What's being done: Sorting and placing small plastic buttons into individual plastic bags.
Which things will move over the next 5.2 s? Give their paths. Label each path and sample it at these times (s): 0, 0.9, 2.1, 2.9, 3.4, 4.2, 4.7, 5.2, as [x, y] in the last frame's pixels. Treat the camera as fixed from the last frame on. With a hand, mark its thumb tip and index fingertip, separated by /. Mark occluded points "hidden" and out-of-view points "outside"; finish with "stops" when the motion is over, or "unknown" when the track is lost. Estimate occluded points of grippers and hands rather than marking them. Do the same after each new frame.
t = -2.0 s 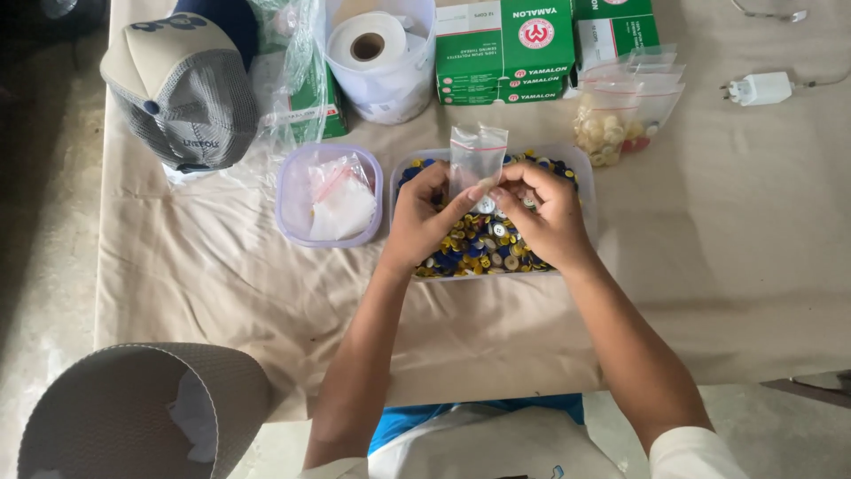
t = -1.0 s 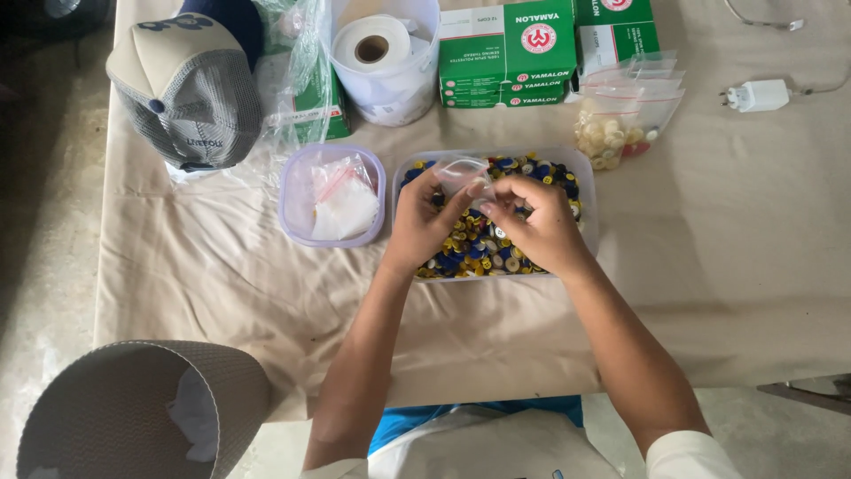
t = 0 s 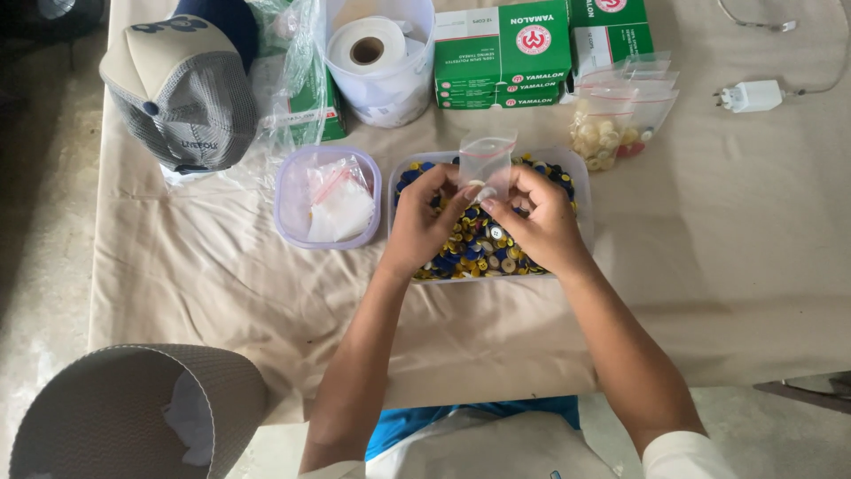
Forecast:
small clear zip bag with white buttons: [485, 166] [499, 180] [483, 175] [411, 160] [411, 159] [448, 167] [477, 196] [467, 184]
white plastic button: hidden hidden [527, 206] [521, 192] [515, 199] [521, 197] [505, 185] hidden
left hand: [474, 186]/[476, 186] [493, 201]/[482, 194] [478, 189]/[472, 197] [417, 155]/[419, 172] [396, 159]/[422, 134] [451, 189]/[459, 145] [504, 222]/[481, 166] [481, 201]/[474, 158]
right hand: [488, 201]/[486, 191] [493, 199]/[492, 195] [493, 193]/[502, 184] [527, 193]/[514, 182] [527, 199]/[513, 187] [528, 195]/[516, 186] [509, 180]/[496, 174] [501, 177]/[497, 141]

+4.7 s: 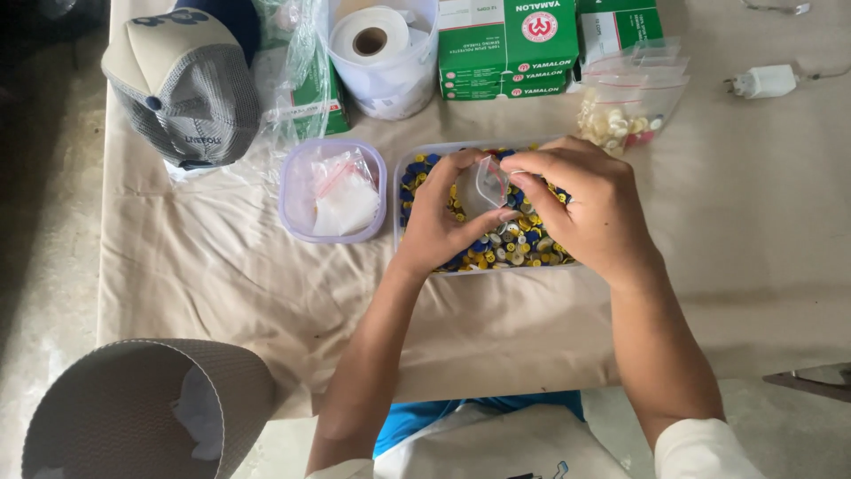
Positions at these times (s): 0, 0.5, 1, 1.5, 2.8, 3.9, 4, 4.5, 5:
small clear zip bag with white buttons: [484, 186] [473, 173] [449, 180] [507, 185] [479, 197] [481, 153] [482, 150] [490, 155] [427, 133]
left hand: [511, 212]/[487, 155] [488, 191]/[480, 147] [434, 138]/[452, 128] [489, 191]/[489, 190] [478, 188]/[481, 183] [475, 174]/[475, 185] [481, 175]/[476, 183] [482, 178]/[479, 195] [438, 149]/[436, 147]
right hand: [517, 168]/[503, 162] [509, 165]/[505, 128] [465, 223]/[453, 200] [491, 205]/[492, 182] [494, 199]/[491, 175] [513, 179]/[510, 170] [506, 185]/[503, 172] [497, 190]/[497, 181] [487, 219]/[475, 206]

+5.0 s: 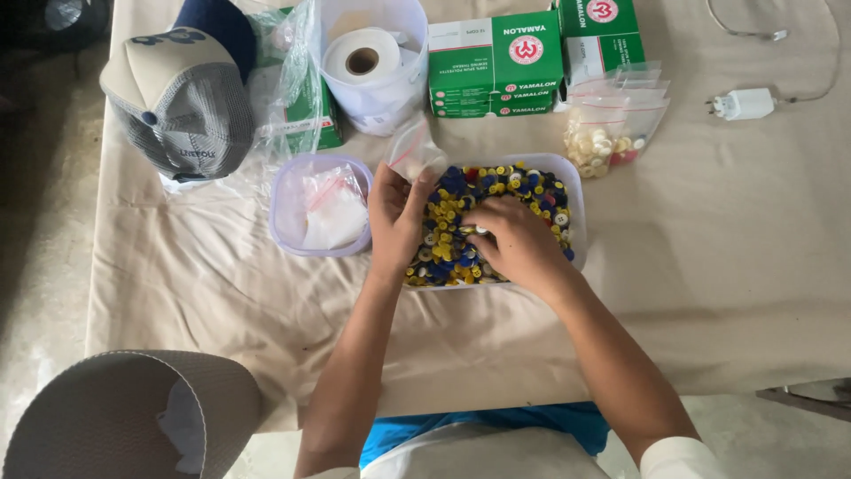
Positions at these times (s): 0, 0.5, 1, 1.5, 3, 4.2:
small clear zip bag with white buttons: [415, 150] [411, 147] [415, 147] [434, 155] [440, 162] [479, 194]
left hand: [426, 166]/[424, 164] [417, 169]/[415, 170] [419, 170]/[416, 169] [436, 173]/[432, 175] [440, 179]/[437, 183] [470, 204]/[477, 192]
right hand: [475, 234]/[463, 221] [482, 214]/[475, 198] [427, 242]/[431, 232] [489, 211]/[481, 209] [489, 206]/[484, 210] [510, 166]/[507, 168]

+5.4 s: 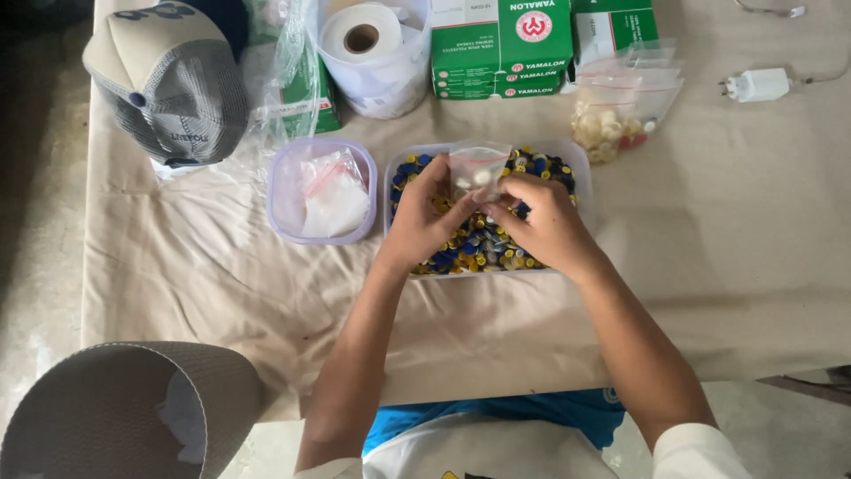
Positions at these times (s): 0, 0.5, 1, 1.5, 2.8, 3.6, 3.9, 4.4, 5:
small clear zip bag with white buttons: [477, 174] [474, 190] [479, 186] [475, 203] [446, 148] [414, 133] [387, 138] [370, 146] [393, 141]
left hand: [477, 186]/[472, 184] [485, 189]/[485, 192] [491, 202]/[491, 196] [482, 200]/[493, 200] [460, 173]/[453, 176] [427, 157]/[427, 158] [406, 161]/[404, 157] [385, 169]/[384, 171] [407, 164]/[409, 167]
right hand: [483, 205]/[485, 202] [484, 210]/[496, 220] [484, 207]/[484, 218] [480, 216]/[475, 218] [481, 235]/[480, 189] [467, 256]/[457, 224] [520, 195]/[503, 194] [421, 248]/[408, 212] [492, 178]/[481, 162]

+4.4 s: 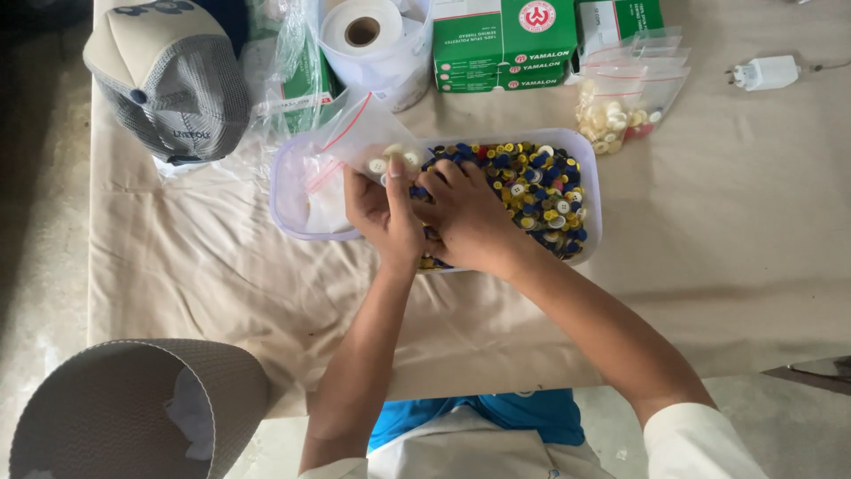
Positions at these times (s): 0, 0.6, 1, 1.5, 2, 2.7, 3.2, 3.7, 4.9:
small clear zip bag with white buttons: [374, 138] [398, 133] [403, 131] [405, 131] [409, 127] [416, 127] [455, 146] [458, 159] [494, 176]
white plastic button: hidden hidden hidden hidden hidden [532, 216] [532, 173] [520, 177] [518, 168]
left hand: [390, 161]/[389, 163] [411, 155]/[414, 159] [416, 155]/[416, 159] [419, 156]/[422, 160] [421, 150]/[421, 152] [426, 151]/[424, 153] [458, 162]/[448, 177] [469, 164]/[457, 153] [511, 203]/[477, 163]
right hand: [426, 241]/[412, 206] [497, 169]/[486, 154] [501, 150]/[505, 162] [472, 205]/[462, 199] [523, 154]/[510, 163] [530, 225]/[518, 200] [523, 177]/[517, 167] [516, 174]/[510, 172] [533, 171]/[503, 125]

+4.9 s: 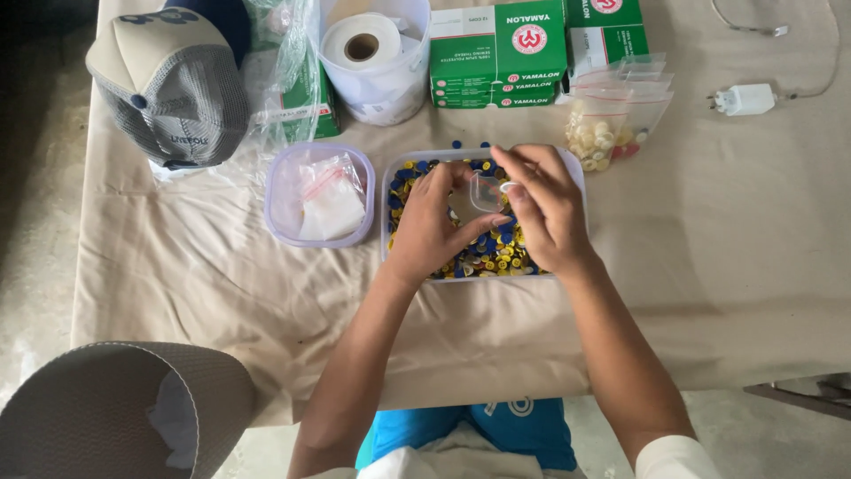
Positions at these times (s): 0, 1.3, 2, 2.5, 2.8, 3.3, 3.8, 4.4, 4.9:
small clear zip bag with white buttons: [487, 193] [458, 165] [482, 168] [476, 170] [491, 161] [492, 175] [480, 175] [479, 167] [479, 165]
left hand: [503, 219]/[470, 179] [479, 189]/[469, 196] [483, 194]/[466, 196] [482, 195]/[462, 205] [486, 195]/[473, 189] [484, 198]/[476, 192] [473, 182]/[461, 203] [470, 184]/[466, 196] [477, 192]/[464, 193]
right hand: [524, 189]/[495, 144] [474, 204]/[476, 205] [494, 192]/[499, 191] [486, 201]/[488, 188] [494, 182]/[499, 181] [483, 185]/[485, 178] [478, 202]/[478, 184] [474, 205]/[482, 194] [481, 193]/[480, 195]

